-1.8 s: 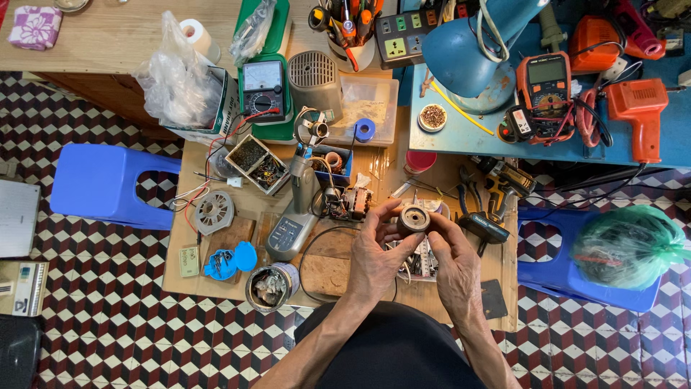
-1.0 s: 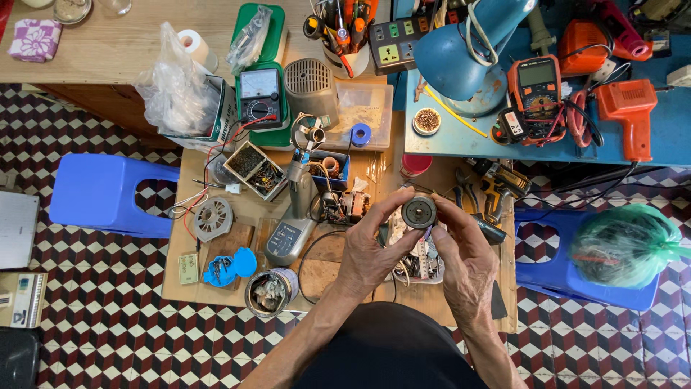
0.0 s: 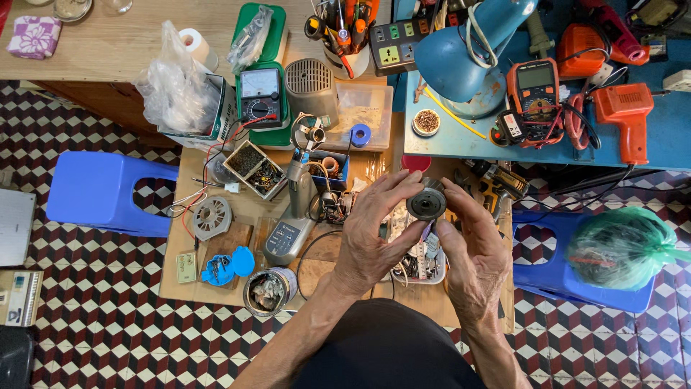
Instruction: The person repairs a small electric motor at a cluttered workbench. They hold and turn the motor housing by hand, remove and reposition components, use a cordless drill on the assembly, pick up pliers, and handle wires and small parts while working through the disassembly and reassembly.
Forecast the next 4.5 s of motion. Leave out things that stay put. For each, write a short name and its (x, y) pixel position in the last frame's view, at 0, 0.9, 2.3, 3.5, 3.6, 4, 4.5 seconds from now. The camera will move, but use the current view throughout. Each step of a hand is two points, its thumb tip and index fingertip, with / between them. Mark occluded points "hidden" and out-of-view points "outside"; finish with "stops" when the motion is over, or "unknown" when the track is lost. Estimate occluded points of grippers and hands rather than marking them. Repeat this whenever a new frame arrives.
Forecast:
small cylindrical metal rotor: (426, 203) (334, 261) (317, 258) stops
open tin can of scraps: (269, 291) (269, 291) (254, 291) (232, 195) (235, 191) (245, 195) (230, 197)
left hand: (429, 223)/(419, 186) (335, 254)/(342, 262) (293, 294)/(257, 252) (272, 208)/(247, 167) (275, 206)/(249, 166) (277, 214)/(265, 168) (329, 279)/(337, 256)
right hand: (443, 227)/(449, 194) (432, 294)/(433, 284) (408, 355)/(414, 342) (370, 355)/(382, 343) (369, 359)/(380, 348) (360, 371)/(373, 363) (348, 379)/(362, 368)

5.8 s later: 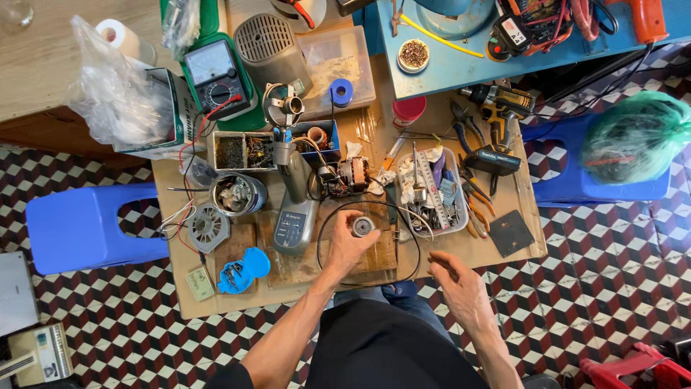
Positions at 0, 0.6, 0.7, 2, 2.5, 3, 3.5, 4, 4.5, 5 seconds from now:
small cylindrical metal rotor: (362, 227) (361, 225) (343, 238) hidden hidden (347, 235) (335, 242) stops
electric motor with wires: (344, 176) (344, 176) (344, 176) (344, 176) (344, 176) (344, 176) (330, 174) (335, 180) (341, 183) (336, 211)
gray fan stand with button panel: (295, 200) (295, 200) (295, 200) (295, 200) (295, 200) (295, 200) (277, 184) (280, 165) (284, 180) (281, 175)
black power cord: (413, 270) (413, 270) (413, 270) (534, 174) (482, 206) (470, 196) stops
left hand: (378, 230)/(360, 215) (358, 222)/(359, 216) (338, 233)/(338, 226) (570, 116)/(557, 104) (354, 243)/(352, 243) (359, 239)/(347, 223) (312, 211)/(290, 201) (309, 178)/(274, 162) (300, 180)/(277, 170) (317, 216)/(319, 203)
right hand: (434, 266)/(433, 253) (431, 253)/(431, 241) (434, 248)/(433, 242) (512, 195)/(476, 188) (436, 197)/(430, 193) (387, 230)/(390, 216) (361, 199)/(355, 151) (365, 199)/(353, 160) (366, 214)/(368, 174) (366, 213)/(363, 214)

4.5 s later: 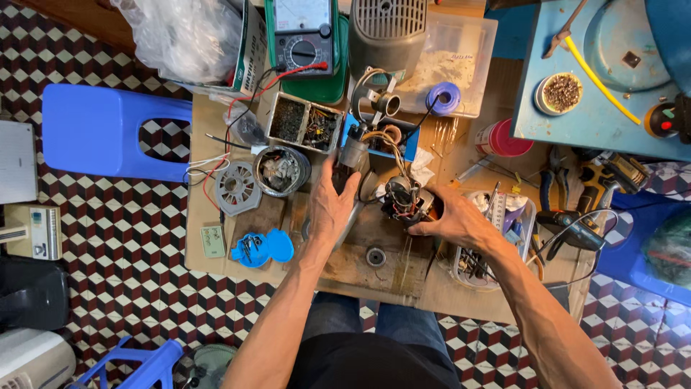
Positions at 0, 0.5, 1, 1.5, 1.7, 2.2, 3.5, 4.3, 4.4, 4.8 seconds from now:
electric motor with wires: (408, 203) (402, 241) (407, 236) (412, 222) (413, 220) (410, 214) (404, 223) (387, 235) stops
left hand: (358, 176)/(334, 153) (370, 230)/(370, 207) (380, 234)/(372, 200) (386, 208)/(376, 179) (390, 207)/(378, 177) (385, 188)/(381, 174) (377, 194)/(379, 173) (347, 217)/(360, 195) (347, 217)/(360, 195) (353, 211)/(358, 196)
right hand: (414, 235)/(428, 188) (419, 240)/(409, 231) (436, 230)/(412, 224) (442, 213)/(405, 208) (443, 213)/(406, 207) (442, 205)/(406, 200) (433, 219)/(403, 212) (393, 254)/(400, 212) (393, 253)/(400, 212) (402, 246)/(402, 213)

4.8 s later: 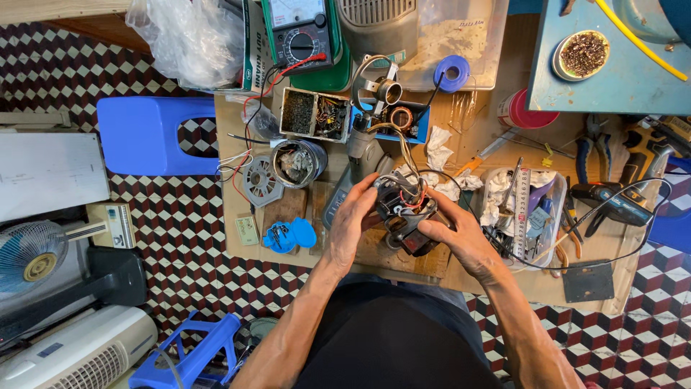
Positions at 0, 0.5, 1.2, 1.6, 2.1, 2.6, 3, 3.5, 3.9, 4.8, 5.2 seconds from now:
small cylindrical metal rotor: (391, 242) (391, 242) (391, 242) (391, 242) (391, 242) (391, 242) (391, 242) (391, 242) (391, 242) (480, 273) (482, 273)
electric motor with wires: (408, 213) (418, 210) (426, 203) (430, 204) (424, 205) (415, 204) (392, 208) (386, 217) (355, 210) (410, 219) (412, 216)
left hand: (368, 193)/(375, 177) (378, 188)/(381, 178) (390, 189)/(385, 173) (396, 201)/(387, 175) (393, 201)/(388, 169) (361, 206)/(363, 186) (366, 203)/(393, 202) (365, 206)/(390, 205) (334, 199)/(359, 195) (387, 213)/(401, 206) (393, 207)/(401, 200)
right hand: (422, 226)/(423, 190) (444, 210)/(423, 197) (460, 198)/(431, 193) (465, 199)/(435, 196) (458, 206)/(429, 196) (441, 222)/(421, 204) (390, 243)/(409, 182) (386, 249)/(412, 186) (403, 255)/(420, 216) (469, 276)/(493, 257) (470, 173)/(478, 160)

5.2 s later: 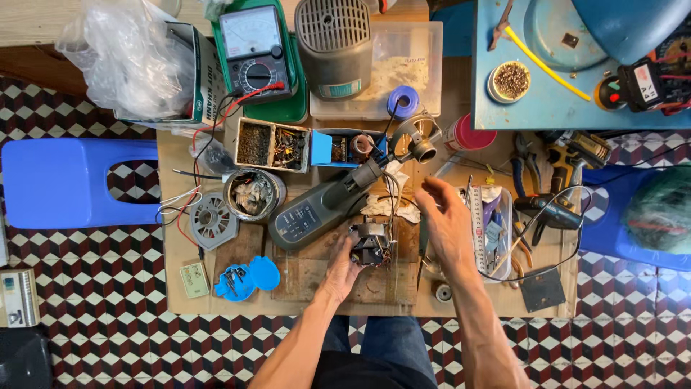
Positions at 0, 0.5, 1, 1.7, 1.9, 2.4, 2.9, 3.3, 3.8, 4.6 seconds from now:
electric motor with wires: (370, 244) (381, 238) (380, 239) (386, 238) (384, 236) (384, 243) (374, 243) (356, 243) (337, 244) (332, 234)
gray fan stand with button panel: (334, 201) (324, 196) (313, 196) (350, 187) (348, 184) (365, 190) (355, 188) stops
black power cord: (534, 273) (534, 273) (534, 273) (534, 273) (534, 273) (534, 273) (539, 295) (601, 284) (607, 299) (578, 337)
yellow and black cordless drill: (564, 173) (564, 173) (564, 173) (564, 173) (564, 173) (564, 173) (564, 173) (564, 173) (564, 173) (543, 168)
left hand: (352, 237)/(359, 230) (365, 231)/(365, 223) (366, 227)/(369, 219) (377, 233)/(370, 221) (374, 230)/(370, 223) (375, 237)/(368, 227) (361, 243)/(349, 226) (339, 241)/(337, 226) (296, 270)/(282, 263) (353, 249)/(310, 219)
right hand: (420, 196)/(425, 185) (371, 191)/(369, 173) (362, 210)/(360, 194) (396, 196)/(401, 194) (392, 190)/(407, 181) (419, 204)/(415, 194) (526, 307)/(517, 293) (603, 223)/(598, 216) (575, 223)/(569, 211) (517, 163)/(520, 164)

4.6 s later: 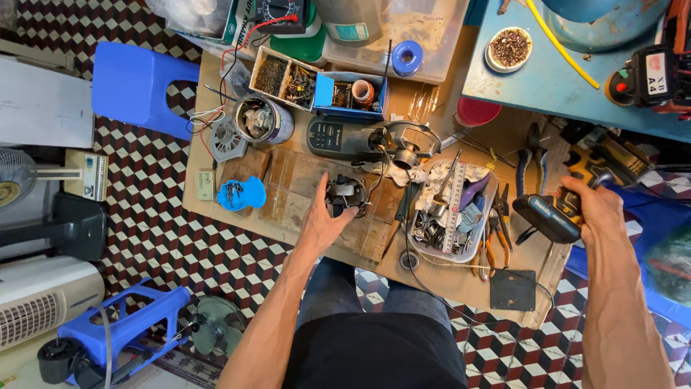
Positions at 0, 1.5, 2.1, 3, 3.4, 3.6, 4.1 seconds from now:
electric motor with wires: (345, 196) (374, 192) (371, 192) (369, 187) stops
yellow and black cordless drill: (580, 182) (409, 248) (392, 229) (370, 207) (370, 201) (373, 201) (381, 199)
left hand: (355, 212)/(324, 173) (368, 219)/(366, 169) (366, 219)/(366, 167) (363, 209)/(362, 158) stops
right hand: (561, 173)/(565, 176) (403, 241)/(417, 230) (395, 225)/(411, 201) (379, 203)/(390, 180) (381, 205)/(393, 180) (382, 204)/(395, 182) (385, 205)/(401, 185)

